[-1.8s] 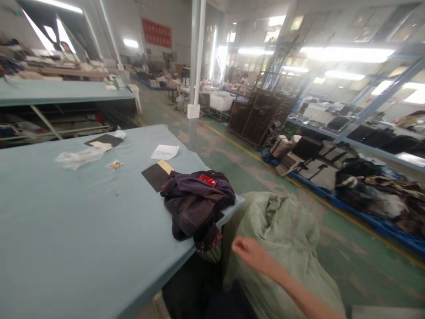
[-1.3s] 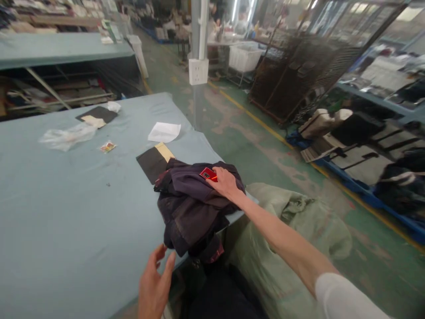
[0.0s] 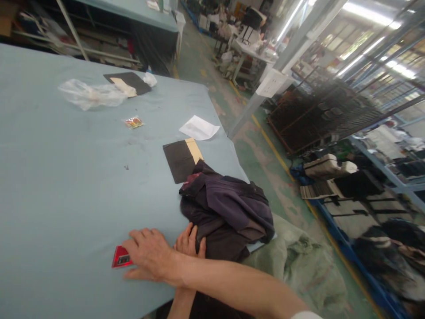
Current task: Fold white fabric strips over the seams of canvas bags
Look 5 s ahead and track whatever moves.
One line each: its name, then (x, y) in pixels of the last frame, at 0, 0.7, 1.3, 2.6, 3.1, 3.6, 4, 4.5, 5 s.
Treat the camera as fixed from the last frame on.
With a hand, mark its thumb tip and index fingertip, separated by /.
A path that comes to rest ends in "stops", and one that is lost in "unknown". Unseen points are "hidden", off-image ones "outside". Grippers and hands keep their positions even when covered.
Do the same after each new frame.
red smartphone: (124, 257) (136, 252) stops
dark purple and black jacket: (224, 214) (231, 211) (235, 215) (226, 219) (225, 213) (226, 213) (223, 214) (226, 210) (222, 208)
left hand: (199, 238)/(195, 227) (176, 230)/(174, 230) (211, 274)/(206, 279) (204, 232)/(199, 227) (192, 206)/(194, 207) (187, 195)/(185, 196) (193, 201)/(192, 199) (191, 194)/(194, 196) (185, 234)/(188, 232)
right hand: (121, 272)/(128, 248) (249, 165)/(246, 170) (205, 209)/(208, 197) (214, 206)/(215, 194) (209, 221)/(201, 214) (222, 253)/(221, 218) (220, 253)/(216, 225) (215, 226)/(206, 206) unknown

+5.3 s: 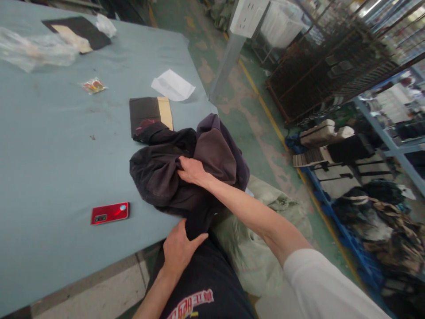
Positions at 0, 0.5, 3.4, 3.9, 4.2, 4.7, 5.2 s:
dark purple and black jacket: (191, 173) (189, 176) (184, 175) (185, 179) (185, 180) (185, 176) (184, 175)
green candy bag: hidden hidden hidden (162, 186) (162, 186) (158, 193) (153, 191)
left hand: (202, 232)/(190, 225) (185, 187)/(180, 186) (143, 177)/(152, 188) (142, 205)/(139, 202) (148, 211)/(142, 198) (155, 219)/(157, 211) (146, 206)/(143, 204)
right hand: (174, 171)/(176, 163) (214, 208)/(211, 216) (191, 169)/(187, 170) (183, 234)/(180, 225) (179, 209)/(180, 209) (168, 192)/(168, 195) (159, 180)/(158, 183)

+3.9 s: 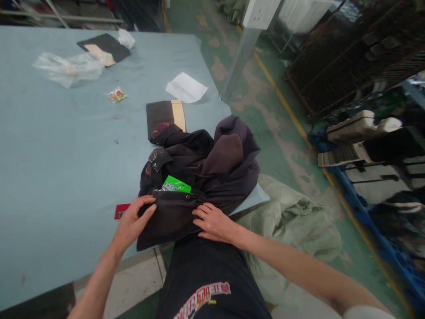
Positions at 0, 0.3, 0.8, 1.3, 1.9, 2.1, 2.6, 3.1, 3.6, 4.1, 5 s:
green candy bag: (176, 185) (176, 185) (173, 193) (169, 191) (164, 188) (164, 190) (165, 195) (171, 196) (166, 197) stops
left hand: (159, 204)/(156, 200) (164, 210)/(159, 198) (171, 217)/(173, 210) (162, 205)/(160, 203) (162, 189)/(164, 190) (162, 189)/(162, 189) (162, 182)/(158, 186) (179, 198)/(174, 201) (175, 200)/(170, 200) stops
right hand: (196, 234)/(194, 225) (193, 210)/(193, 209) (183, 192)/(182, 195) (174, 180)/(173, 184) (180, 176)/(177, 187) (173, 205)/(182, 203) (176, 211)/(186, 210) (179, 204)/(181, 209) (178, 202)/(177, 205) (177, 202)/(177, 203) (177, 200)/(175, 200)

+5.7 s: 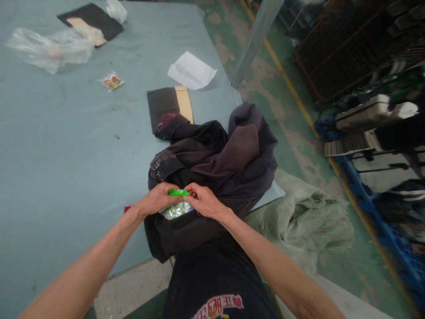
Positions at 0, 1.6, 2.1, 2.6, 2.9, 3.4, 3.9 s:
green candy bag: (176, 204) (175, 203) (181, 208) (186, 214) (184, 219) (193, 231) (205, 234)
left hand: (186, 197)/(175, 201) (178, 185)/(176, 189) unknown
right hand: (183, 198)/(182, 195) (186, 195)/(185, 196) (199, 203)/(193, 199) (204, 214)/(199, 208) (194, 213)/(190, 209) (200, 228)/(200, 219) (216, 239)/(218, 231)

